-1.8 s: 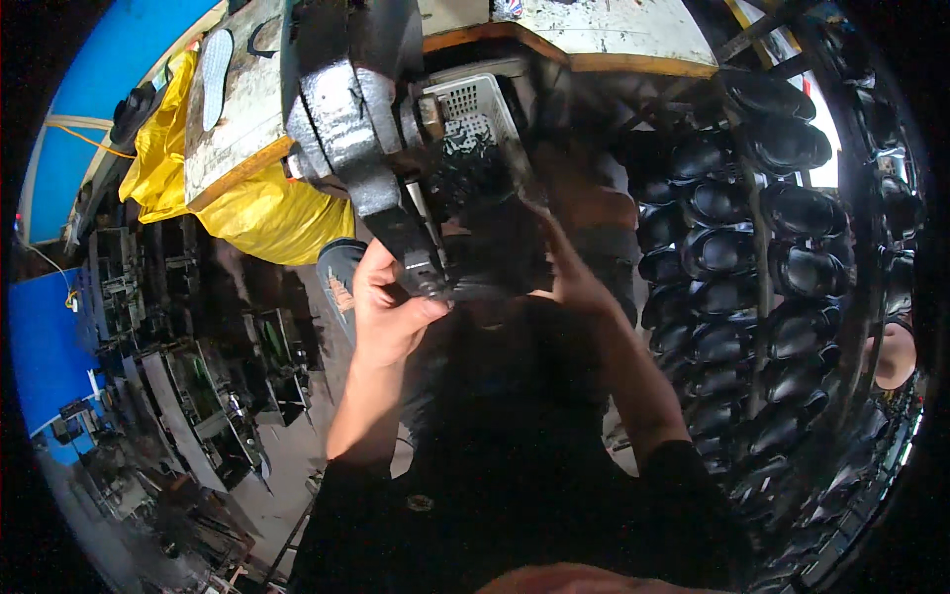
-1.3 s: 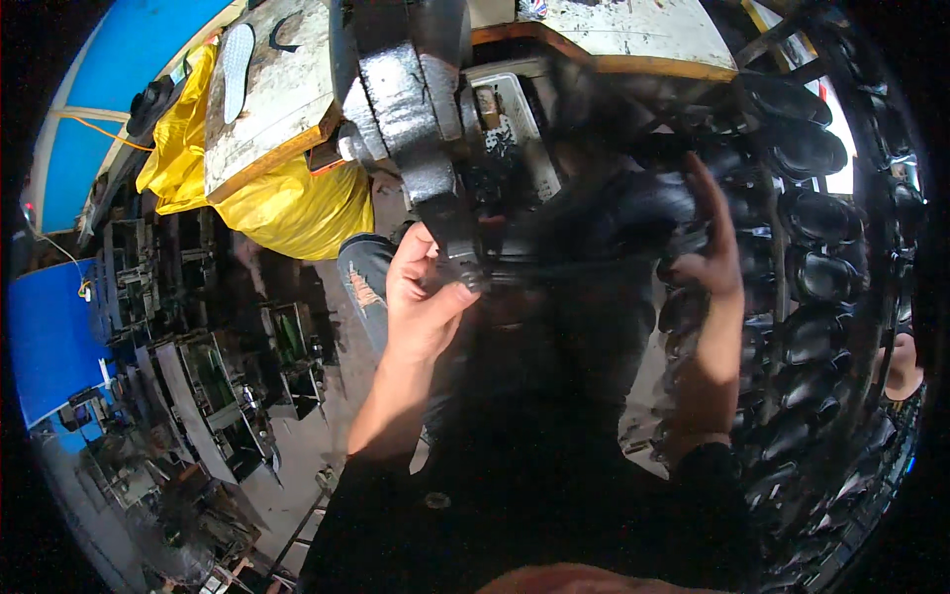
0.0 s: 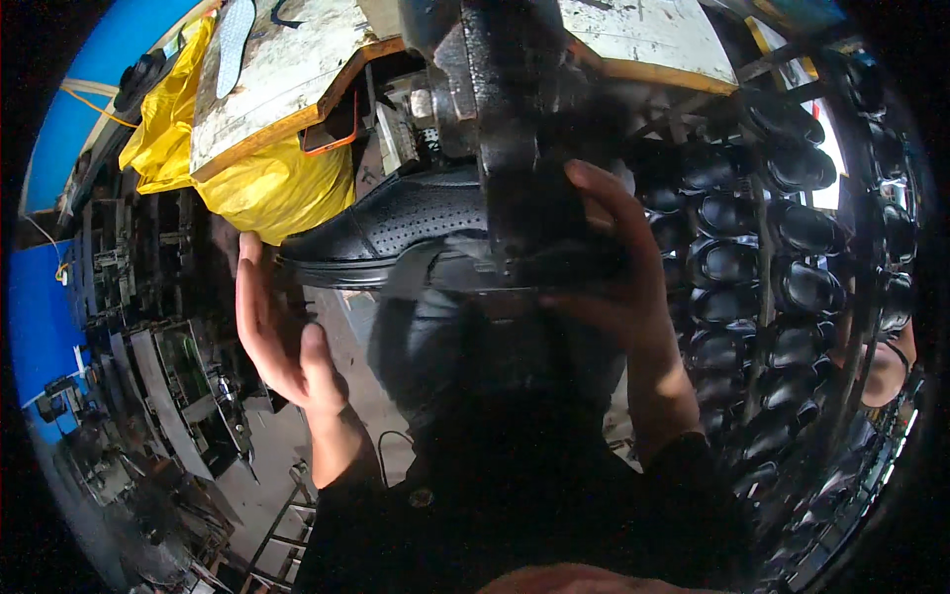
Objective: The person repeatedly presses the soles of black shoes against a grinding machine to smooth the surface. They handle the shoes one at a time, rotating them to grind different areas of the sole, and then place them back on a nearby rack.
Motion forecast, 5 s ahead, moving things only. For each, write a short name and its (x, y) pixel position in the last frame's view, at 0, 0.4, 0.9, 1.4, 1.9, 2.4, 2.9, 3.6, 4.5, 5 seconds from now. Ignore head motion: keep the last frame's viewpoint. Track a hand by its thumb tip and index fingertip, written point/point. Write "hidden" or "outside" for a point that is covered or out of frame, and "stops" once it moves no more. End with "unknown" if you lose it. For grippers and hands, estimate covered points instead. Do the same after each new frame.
black leather shoe: (445, 230) (508, 243) (504, 246) (510, 237) (514, 243) (536, 242) (577, 246) (533, 231) (501, 207) (501, 211)
left hand: (327, 315)/(254, 251) (481, 315)/(463, 172) (479, 296)/(454, 188) (506, 310)/(454, 202) (483, 304)/(430, 209) (511, 306)/(460, 199) (507, 306)/(471, 231) (451, 304)/(411, 221) (467, 276)/(401, 209) (465, 275)/(386, 201)
right hand: (541, 311)/(580, 169) (523, 306)/(551, 172) (514, 304)/(530, 167) (541, 288)/(553, 232) (590, 283)/(588, 238) (586, 288)/(595, 235) (664, 283)/(679, 224) (653, 272)/(657, 193) (533, 261)/(536, 249) (604, 270)/(607, 246)

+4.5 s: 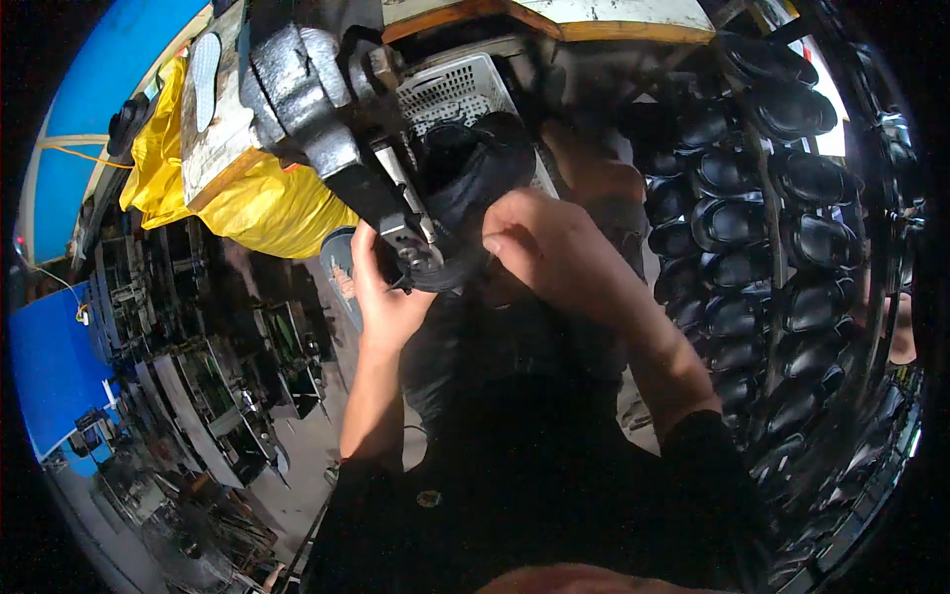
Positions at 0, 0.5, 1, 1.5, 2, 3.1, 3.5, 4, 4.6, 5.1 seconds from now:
black leather shoe: (468, 193) (470, 196) (569, 209) (524, 210) (640, 206) hidden hidden hidden hidden hidden
black leather shoe: hidden hidden hidden hidden hidden (792, 454) (571, 255) (598, 219) (510, 208) (410, 219)
left hand: (445, 266)/(368, 210) (443, 266)/(356, 205) (488, 289)/(453, 215) (425, 289)/(396, 234) (450, 205)/(425, 162) (541, 287)/(556, 242) (478, 297)/(447, 204) (516, 306)/(435, 169) (381, 300)/(351, 199) (318, 288)/(265, 232)
right hand: (499, 243)/(500, 230) (578, 242)/(578, 217) (699, 219)/(711, 159) (668, 214)/(689, 144) (690, 307)/(764, 279) (743, 471)/(787, 461) (691, 276)/(699, 246) (737, 251)/(746, 213) (669, 229)/(673, 157) (526, 255)/(543, 173)

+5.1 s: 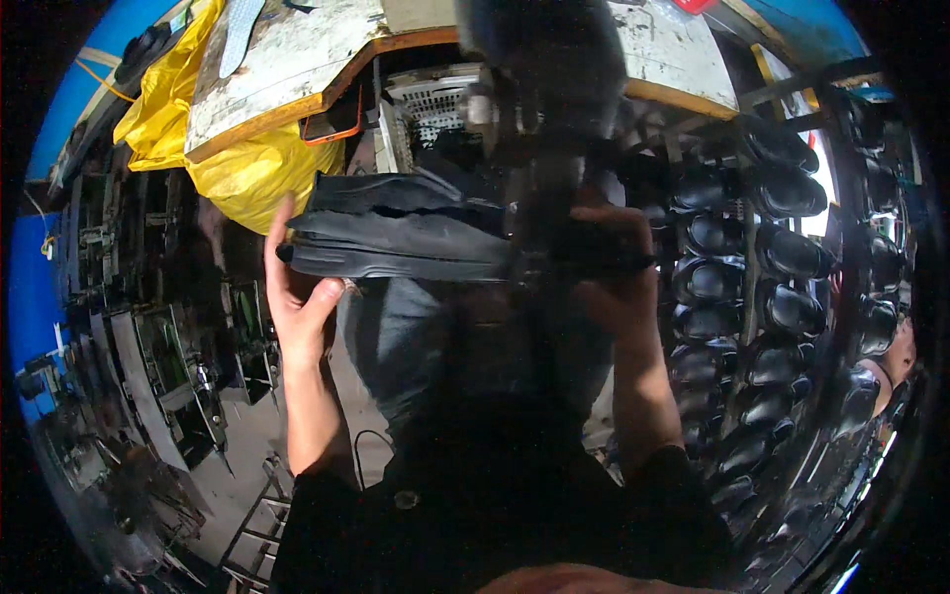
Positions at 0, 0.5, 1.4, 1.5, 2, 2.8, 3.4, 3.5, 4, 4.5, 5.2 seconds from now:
black leather shoe: (460, 230) (502, 255) (538, 244) (543, 245) (556, 235) (601, 257) (567, 244) (558, 243) (487, 233) (583, 253) (529, 249)
left hand: (342, 280)/(283, 205) (497, 296)/(499, 206) (496, 301)/(490, 219) (496, 300)/(489, 220) (399, 267)/(417, 203) (501, 297)/(477, 226) (413, 271)/(405, 212) (392, 262)/(392, 209) (330, 252)/(326, 215) (443, 265)/(402, 195) (383, 258)/(349, 209)
right hand: (563, 287)/(591, 216) (511, 294)/(537, 219) (577, 297)/(608, 211) (587, 295)/(619, 211) (663, 297)/(690, 196) (688, 308)/(705, 223) (660, 309)/(700, 214) (648, 308)/(694, 212) (568, 283)/(622, 185) (652, 307)/(720, 237) (590, 325)/(660, 214)

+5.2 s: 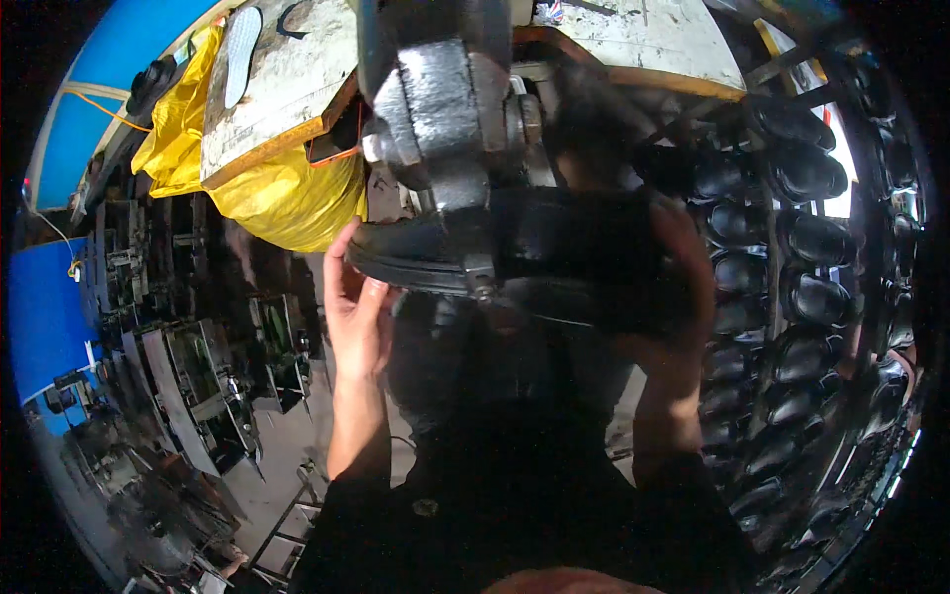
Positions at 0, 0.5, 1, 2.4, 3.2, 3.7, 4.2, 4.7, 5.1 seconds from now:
black leather shoe: (527, 255) (494, 258) (501, 246) (738, 288) (857, 449) hidden hidden hidden hidden
black leather shoe: hidden hidden hidden hidden (817, 531) (755, 544) (595, 280) (620, 262) (522, 251)
left hand: (385, 272)/(352, 226) (465, 323)/(427, 209) (497, 312)/(459, 213) (479, 248)/(472, 214) (522, 305)/(532, 274) (562, 337)/(584, 295) (521, 334)/(492, 223) (511, 330)/(449, 189) (405, 321)/(363, 211)
right hand: (587, 332)/(652, 210) (523, 314)/(542, 200) (523, 308)/(552, 179) (751, 432)/(811, 431) (783, 550)/(805, 548) (723, 558)/(761, 559) (705, 316)/(699, 290) (755, 282)/(742, 227) (660, 276)/(665, 205)

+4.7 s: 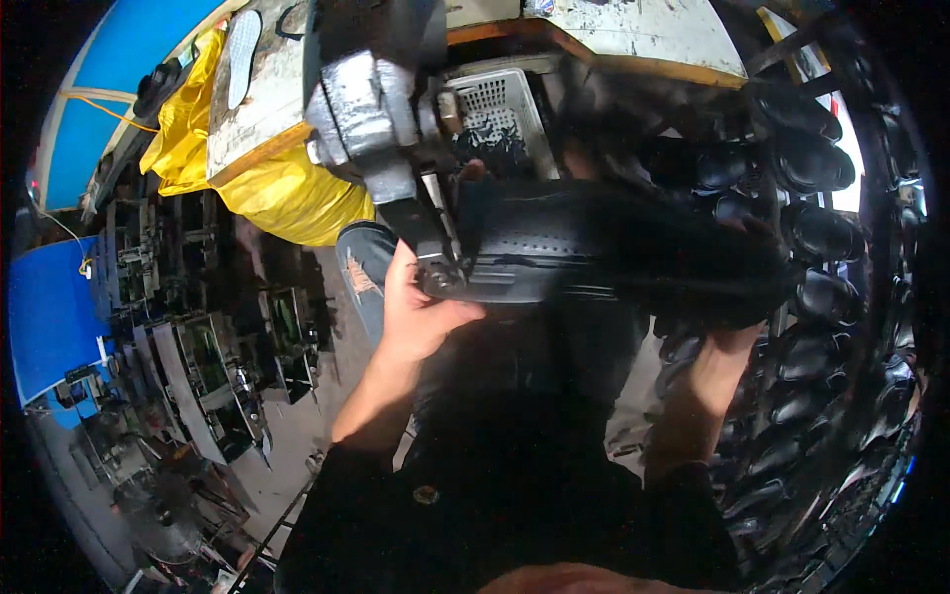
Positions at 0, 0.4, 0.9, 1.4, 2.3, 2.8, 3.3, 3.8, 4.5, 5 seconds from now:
black leather shoe: (609, 252) (508, 241) (459, 236) (470, 249) (506, 250) (531, 247) (604, 233) (594, 235) (426, 246) (485, 258)
left hand: (492, 319)/(437, 181) (391, 310)/(358, 205) (355, 281)/(322, 220) (467, 293)/(441, 204) (470, 310)/(460, 227) (479, 302)/(470, 233) (471, 293)/(466, 223) (424, 272)/(438, 221) (289, 300)/(255, 245) (465, 298)/(449, 192)
right hand: (754, 275)/(742, 218) (651, 266)/(659, 194) (555, 269)/(574, 193) (489, 283)/(507, 204) (543, 304)/(562, 207) (571, 296)/(582, 206) (674, 278)/(715, 182) (709, 314)/(751, 163) (504, 309)/(534, 180) (489, 315)/(479, 182)

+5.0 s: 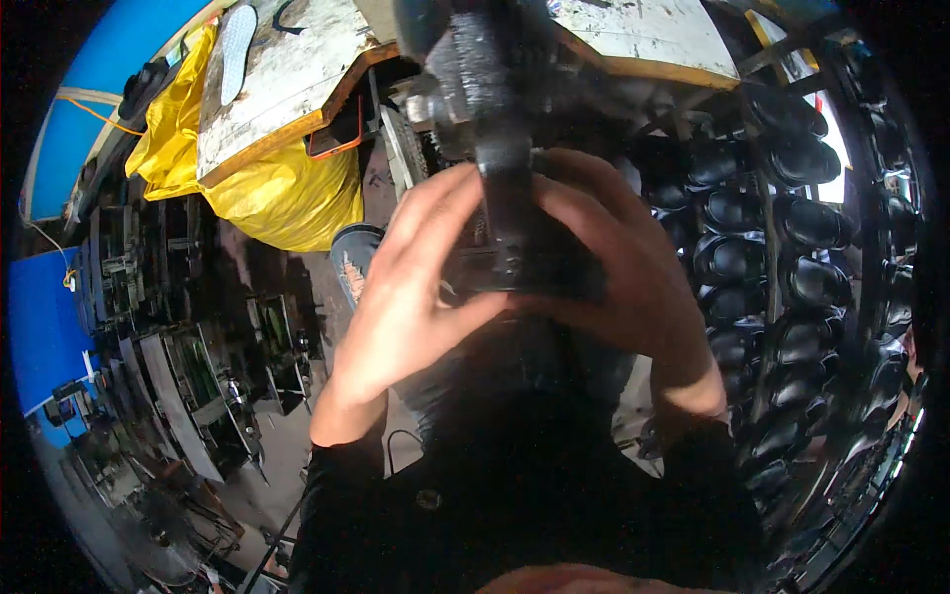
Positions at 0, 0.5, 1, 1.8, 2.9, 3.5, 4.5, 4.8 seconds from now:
black leather shoe: (520, 249) (517, 242) (558, 237) (593, 235) (616, 289) (729, 425) (839, 492) (839, 492)
black leather shoe: hidden hidden hidden hidden hidden outside (796, 556) (791, 589)
left hand: (491, 293)/(481, 183) (517, 307)/(463, 198) (541, 296)/(498, 189) (478, 296)/(458, 241) (529, 349)/(485, 306) (631, 447)/(660, 406) (607, 408)/(632, 377) (613, 393)/(639, 361)
right hand: (524, 307)/(522, 172) (555, 296)/(568, 229) (632, 270)/(627, 219) (703, 276)/(736, 191) (786, 232)/(719, 139) (825, 529)/(863, 427) (766, 567)/(782, 572) (781, 583)/outside

